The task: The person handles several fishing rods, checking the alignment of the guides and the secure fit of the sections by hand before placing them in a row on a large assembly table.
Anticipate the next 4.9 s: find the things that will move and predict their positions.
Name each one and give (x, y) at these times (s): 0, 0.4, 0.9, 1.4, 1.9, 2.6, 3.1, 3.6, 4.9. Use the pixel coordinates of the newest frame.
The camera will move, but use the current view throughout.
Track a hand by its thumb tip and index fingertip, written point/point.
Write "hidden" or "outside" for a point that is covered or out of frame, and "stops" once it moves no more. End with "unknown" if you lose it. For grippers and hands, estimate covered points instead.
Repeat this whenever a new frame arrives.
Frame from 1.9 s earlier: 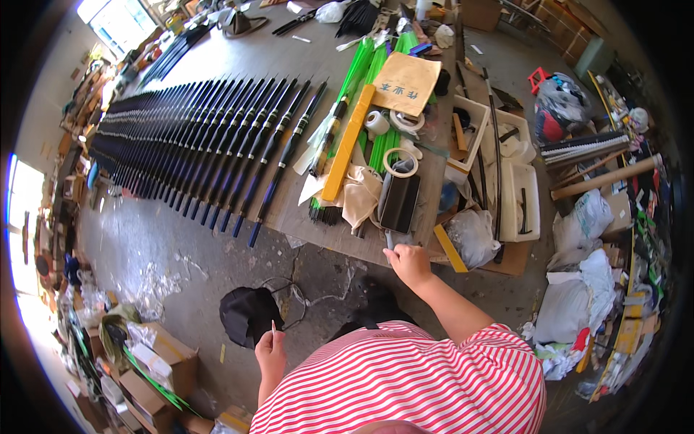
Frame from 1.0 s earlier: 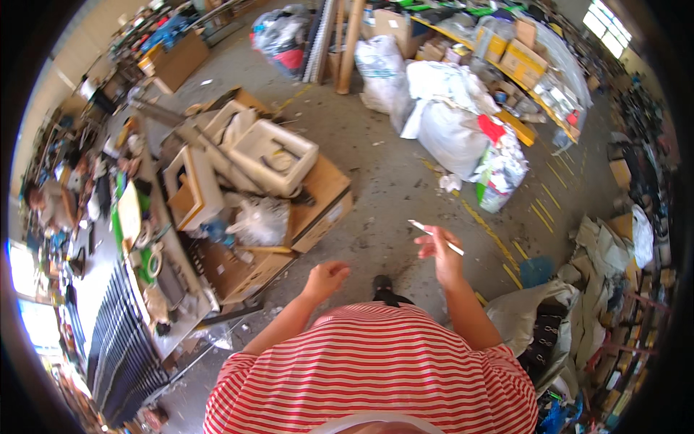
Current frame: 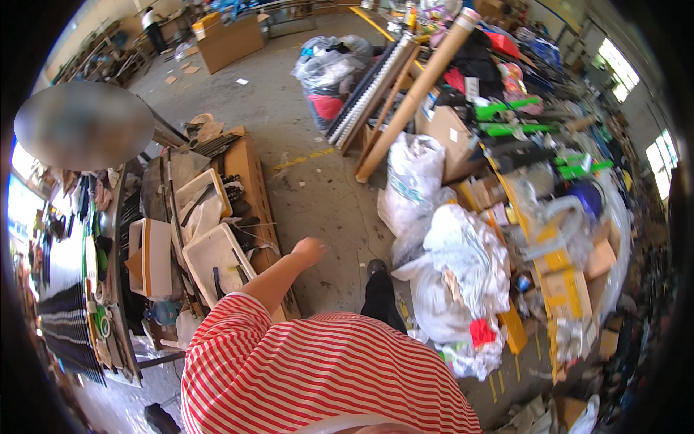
thin white pen-like tool: hidden hidden hidden hidden (270, 29) (181, 52) (131, 76) (110, 96) (98, 122)
blue-black fishing rod with reel seat: hidden hidden hidden hidden hidden (101, 150) (101, 150) (96, 141) (101, 112)
blue-black fishing rod with reel seat: hidden hidden hidden hidden hidden (102, 151) (102, 151) (97, 141) (103, 113)
left hand: (317, 255)/(315, 252) (265, 292)/(262, 294) (255, 225)/(254, 230) (246, 109)/(244, 111) (230, 101)/(228, 108) (161, 86)/(162, 88) (116, 127)/(118, 133) (104, 126)/(105, 127) (125, 81)/(126, 83)
right hand: (408, 363)/(409, 366) (438, 241)/(445, 244) (391, 140)/(395, 142) (333, 79)/(338, 80) (265, 31)/(271, 31) (191, 48)/(195, 46) (128, 81)/(131, 80) (109, 101)/(111, 100) (99, 123)/(98, 124)

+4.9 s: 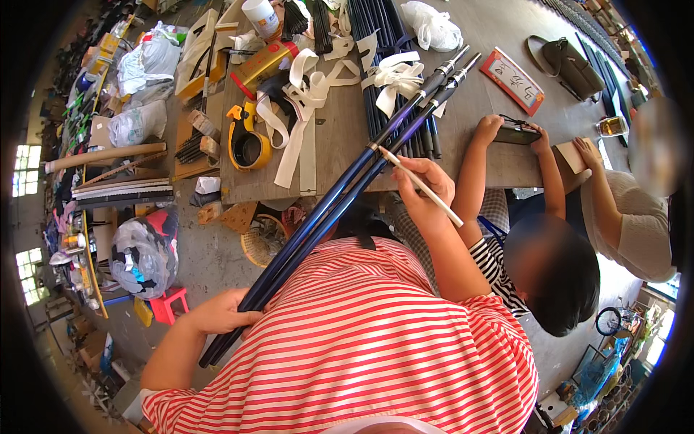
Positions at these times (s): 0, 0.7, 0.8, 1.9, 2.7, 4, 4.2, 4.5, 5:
thin white pen-like tool: (420, 186) (417, 187) (417, 187) (415, 195) (425, 204) (421, 205) (423, 207) (445, 198) (452, 147)
blue-black fishing rod with reel seat: (362, 184) (368, 184) (368, 185) (371, 188) (373, 183) (373, 183) (373, 184) (373, 183) (336, 128)
blue-black fishing rod with reel seat: (349, 177) (356, 175) (356, 176) (360, 177) (363, 171) (365, 170) (365, 170) (365, 169) (321, 118)
left hand: (265, 315)/(269, 309) (265, 327)/(272, 312) (265, 329)/(272, 313) (270, 332)/(278, 313) (270, 331)/(279, 312) (269, 328)/(278, 313) (270, 328)/(278, 313) (268, 326)/(277, 312) (280, 283)/(279, 277)
right hand: (402, 171)/(402, 163) (392, 169)/(398, 167) (392, 170)/(397, 167) (390, 173)/(397, 171) (403, 181)/(410, 180) (400, 181)/(408, 179) (401, 182)/(409, 181) (420, 173)/(428, 173) (449, 146)/(463, 151)

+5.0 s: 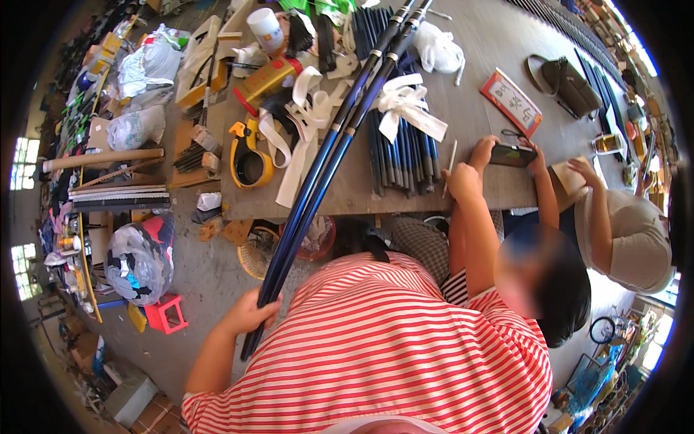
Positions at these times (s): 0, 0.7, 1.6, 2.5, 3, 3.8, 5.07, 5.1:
blue-black fishing rod with reel seat: (338, 155) (318, 147) (390, 274) (220, 277) (183, 328) (186, 330) (360, 125) (359, 120)
blue-black fishing rod with reel seat: (325, 150) (301, 142) (315, 210) (315, 210) (315, 210) (315, 210) (279, 158) (276, 161)
left hand: (281, 304)/(281, 298) (292, 278)/(285, 273) (279, 334)/(288, 331) (122, 394)/(116, 356) (128, 407)/(123, 390) (126, 399)/(122, 382) (281, 317)/(283, 317) (277, 321)/(279, 320)
right hand: (447, 168)/(459, 172) (381, 97)/(387, 101) unknown

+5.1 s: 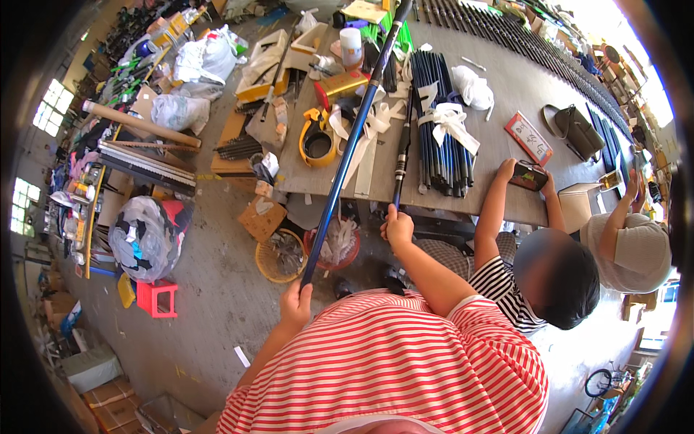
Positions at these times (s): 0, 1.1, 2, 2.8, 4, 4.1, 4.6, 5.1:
blue-black fishing rod with reel seat: (406, 136) (387, 141) (387, 141) (387, 141) (413, 141) (409, 142) (410, 123) (567, 197)
blue-black fishing rod with reel seat: (360, 125) (342, 119) (271, 238) (267, 265) (388, 140) (390, 138) (393, 116) (542, 169)
left hand: (310, 286)/(310, 289) (244, 283)/(293, 282) (151, 294)/(162, 275) (131, 309)/(142, 294) (371, 222)/(373, 234) (373, 226)/(374, 239) (381, 225)/(385, 226) (430, 341)/(441, 322)
right hand: (388, 208)/(388, 220) (281, 258)/(276, 252) (410, 160)/(389, 163) (398, 192)/(388, 194) (414, 221)/(404, 231) (408, 217)/(399, 227) (392, 213)/(388, 210) (448, 347)/(467, 331)

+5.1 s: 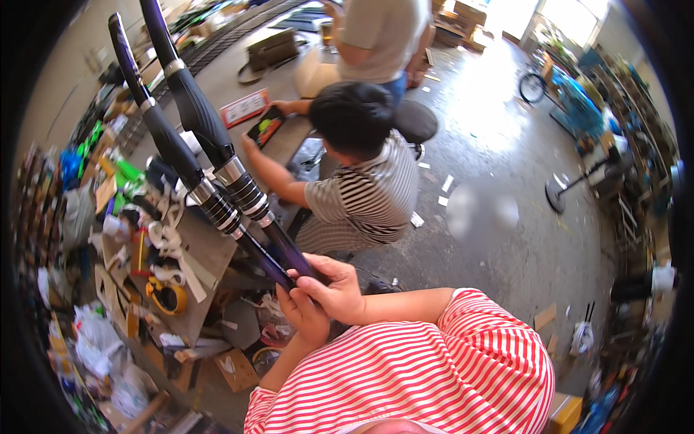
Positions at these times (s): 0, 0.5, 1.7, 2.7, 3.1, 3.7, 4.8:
blue-black fishing rod with reel seat: (208, 128) (565, 132) (561, 63) (403, 25) (372, 23) (368, 30) (368, 30)
blue-black fishing rod with reel seat: (177, 152) (490, 83) (479, 32) outside outside outside outside
left hand: (299, 291)/(297, 272) (501, 202)/(501, 201) (494, 76)/(493, 74) (437, 16)/(428, 13) (429, 8)/(419, 7) (442, 9)/(435, 10) (449, 10)/(443, 11)
right hand: (301, 279)/(295, 255) (559, 222)/(548, 216) (550, 99)/(552, 97) (438, 28)/(436, 28) (403, 23)/(401, 22) (364, 22)/(363, 22) (359, 25)/(351, 19)

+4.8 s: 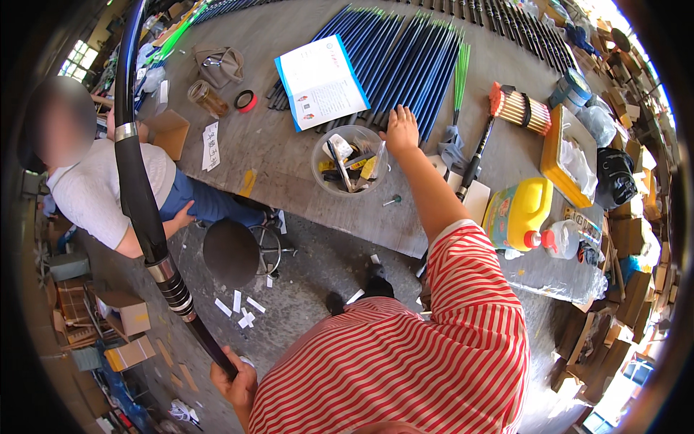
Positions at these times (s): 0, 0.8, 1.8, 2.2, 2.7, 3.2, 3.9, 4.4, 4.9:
blue-black fishing rod with reel seat: (141, 206) (148, 189) hidden hidden hidden hidden hidden (143, 312) (202, 350)
thin blue rod section with green tip: hidden (432, 72) (202, 268) (198, 292) (198, 292) (198, 299) (201, 309) hidden (133, 335)
left hand: (241, 372)/(222, 345) (239, 366)/(223, 337) (72, 350)/(60, 344) (70, 365)/(63, 356) (79, 383)/(68, 372) (84, 387)/(71, 371) (98, 396)/(78, 380) (206, 381)/(184, 350) (112, 359)/(115, 340)
right hand: (383, 133)/(395, 110) (422, 107)/(416, 115) (366, 319)/(376, 315) (350, 325)/(363, 319) (358, 327)/(370, 320) (353, 332)/(369, 328) (346, 344)/(358, 339) (289, 316)/(274, 320) (382, 328)/(393, 324)

